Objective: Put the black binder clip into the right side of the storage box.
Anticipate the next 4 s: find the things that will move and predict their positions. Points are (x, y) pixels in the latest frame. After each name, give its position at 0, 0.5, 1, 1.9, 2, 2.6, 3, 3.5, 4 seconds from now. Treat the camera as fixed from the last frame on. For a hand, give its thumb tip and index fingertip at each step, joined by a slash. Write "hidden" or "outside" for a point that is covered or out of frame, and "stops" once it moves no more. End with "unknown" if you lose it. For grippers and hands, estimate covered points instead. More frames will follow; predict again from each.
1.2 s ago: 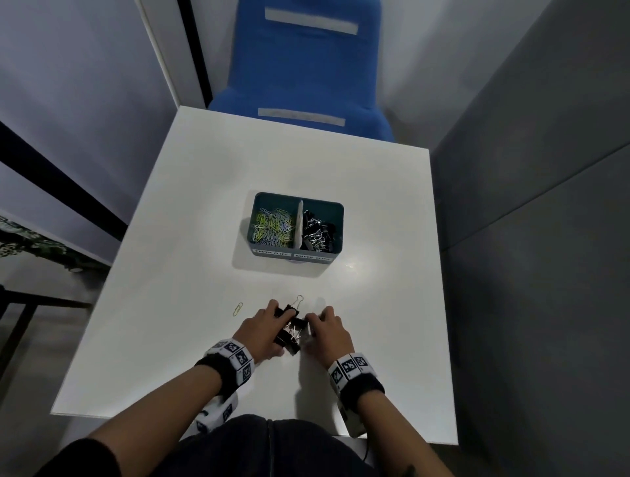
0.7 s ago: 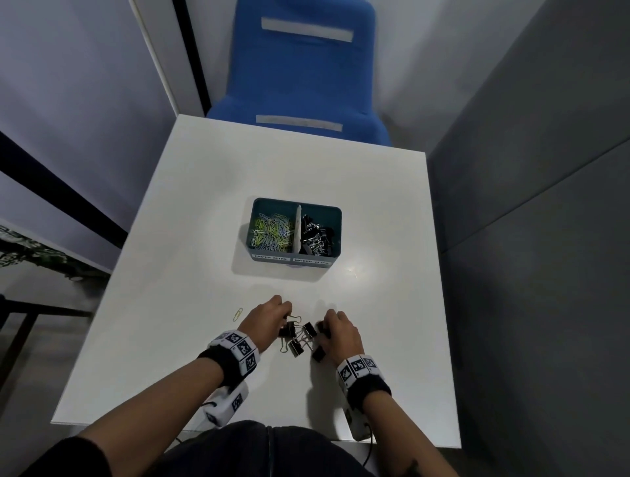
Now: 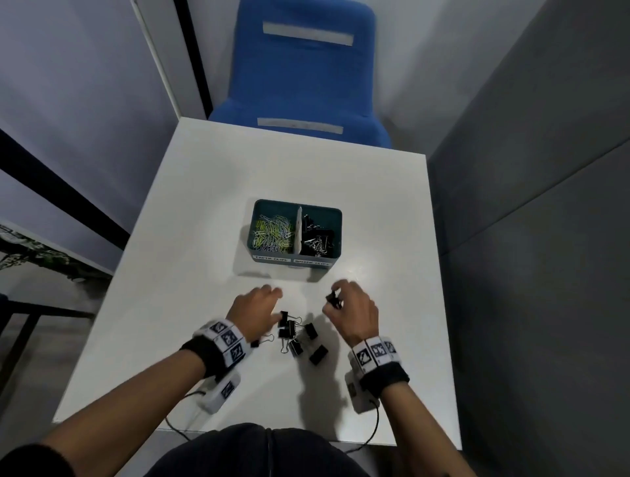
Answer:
black binder clip: (283, 319) (283, 319) (303, 315) (338, 309) (341, 283) hidden hidden hidden hidden
black binder clip: (310, 331) (310, 331) (313, 327) (324, 310) (324, 310) (324, 310) (326, 310) hidden hidden
black binder clip: (286, 331) (286, 331) (293, 332) (322, 323) (322, 323) (322, 323) (322, 323) hidden hidden
black binder clip: (294, 347) (294, 347) (294, 347) (294, 347) (294, 347) (294, 347) (294, 347) (300, 337) (305, 327)
black binder clip: (318, 355) (318, 355) (305, 346) (319, 344) (319, 344) (319, 344) (319, 344) (308, 342) (324, 333)
black binder clip: (256, 342) (262, 341) hidden hidden hidden (270, 359) (268, 358) hidden hidden
left hand: (282, 313)/(281, 295) (258, 351)/(266, 328) (278, 345)/(297, 318) (274, 369)/(285, 341) (273, 362)/(282, 341) (323, 251)/(319, 231) (263, 374)/(282, 321) (294, 356)/(308, 328) (281, 363)/(300, 342)
right hand: (328, 305)/(333, 291) (318, 329)/(327, 299) (300, 349)/(299, 326) (334, 310)/(331, 300) (335, 284)/(332, 275) (326, 323)/(334, 293) (321, 337)/(319, 305) (301, 348)/(310, 339) (320, 341)/(322, 341)

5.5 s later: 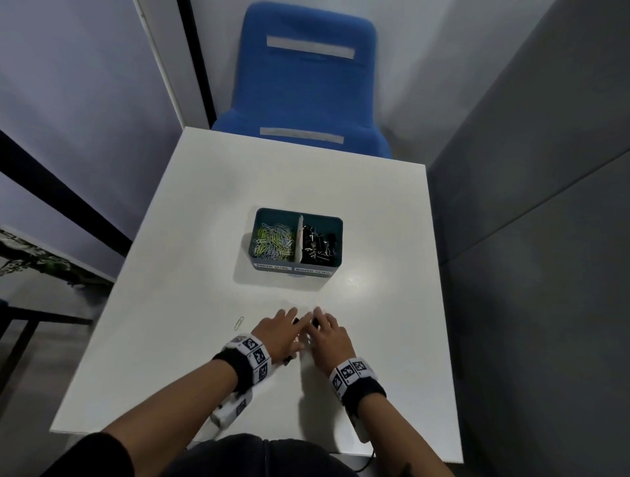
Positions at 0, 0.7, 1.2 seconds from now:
black binder clip: (315, 323) (334, 350) (343, 300)
left hand: (302, 343)/(310, 312) (292, 341)/(290, 329) (308, 275)/(311, 274)
right hand: (310, 361)/(304, 330) (330, 354)/(332, 357) (336, 307)/(336, 299)

